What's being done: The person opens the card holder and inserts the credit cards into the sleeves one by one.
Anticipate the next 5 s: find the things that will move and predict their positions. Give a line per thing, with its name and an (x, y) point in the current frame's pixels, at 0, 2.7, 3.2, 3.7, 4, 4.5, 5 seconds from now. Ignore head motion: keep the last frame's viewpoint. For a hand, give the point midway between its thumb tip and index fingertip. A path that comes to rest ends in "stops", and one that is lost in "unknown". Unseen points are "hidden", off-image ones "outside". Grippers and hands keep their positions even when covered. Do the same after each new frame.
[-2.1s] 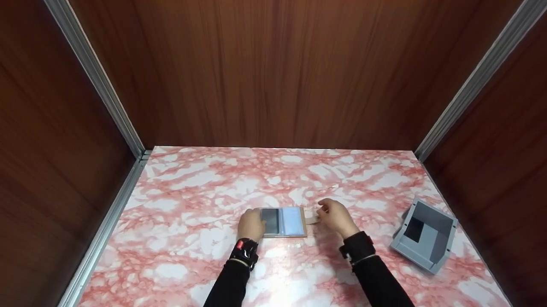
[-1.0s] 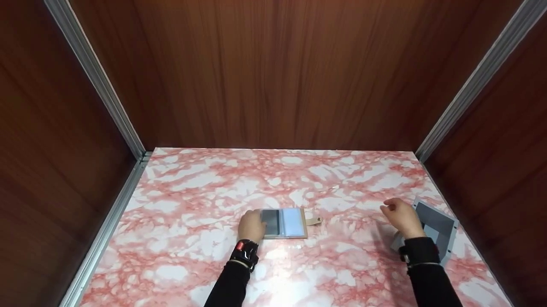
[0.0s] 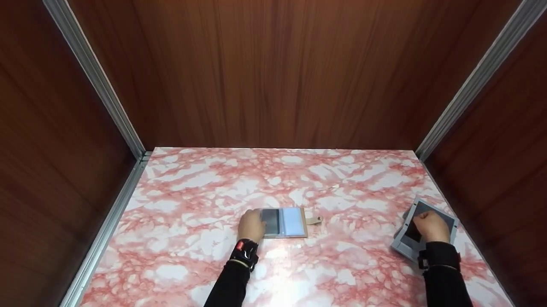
black credit card: (414, 230) hidden hidden (415, 224) (415, 223) (417, 222) (426, 218)

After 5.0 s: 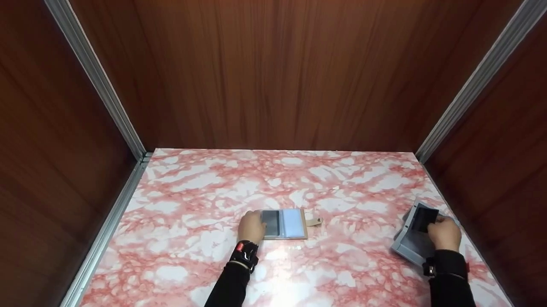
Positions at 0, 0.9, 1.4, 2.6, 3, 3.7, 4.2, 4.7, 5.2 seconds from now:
black credit card: (426, 220) (393, 195) (344, 194) (300, 204) (293, 204) (287, 206) (284, 208) stops
left hand: (269, 217) (269, 217) (268, 217) (268, 213) (273, 200) (282, 203) stops
right hand: (440, 218) (407, 194) (358, 192) (313, 201) (306, 202) (299, 205) stops

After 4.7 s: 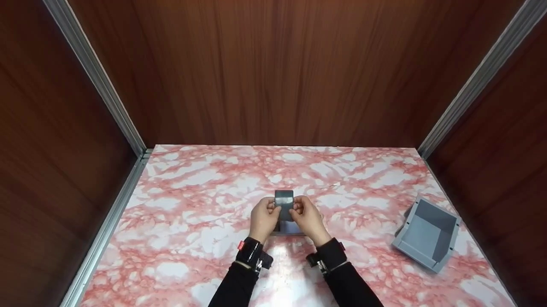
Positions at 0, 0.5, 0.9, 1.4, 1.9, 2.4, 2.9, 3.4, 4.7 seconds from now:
black credit card: (284, 205) (282, 206) (280, 206) (279, 207) (277, 212) (277, 215) (277, 218) (278, 218) (283, 219)
left hand: (283, 201) (281, 201) (279, 202) (278, 203) (276, 206) (276, 210) (277, 213) (277, 215) (283, 216)
right hand: (296, 203) (298, 201) (308, 200) (318, 210) (318, 213) (316, 216) stops

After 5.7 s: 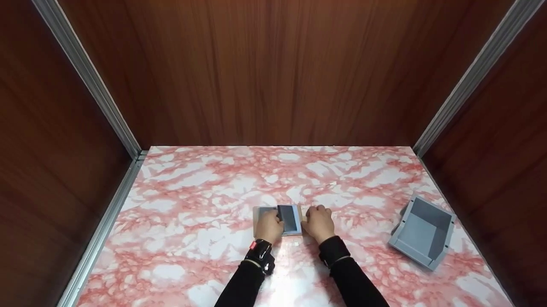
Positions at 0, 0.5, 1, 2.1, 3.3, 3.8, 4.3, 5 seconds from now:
left hand: (286, 217) (286, 216) (280, 214) (257, 213) (259, 215) (259, 215) (260, 215) (266, 209)
right hand: (311, 218) (310, 218) (310, 216) (324, 214) stops

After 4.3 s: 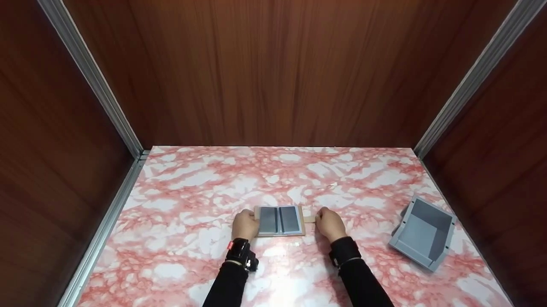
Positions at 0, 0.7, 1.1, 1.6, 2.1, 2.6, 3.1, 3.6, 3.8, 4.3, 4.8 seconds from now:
tan card holder: (280, 220) (282, 219) (288, 219) stops
left hand: (260, 215) (267, 209) (280, 206) (290, 215) (291, 218) stops
right hand: (323, 214) (323, 214) (322, 214) (322, 214) (321, 213) (318, 211) (313, 210) (303, 212) stops

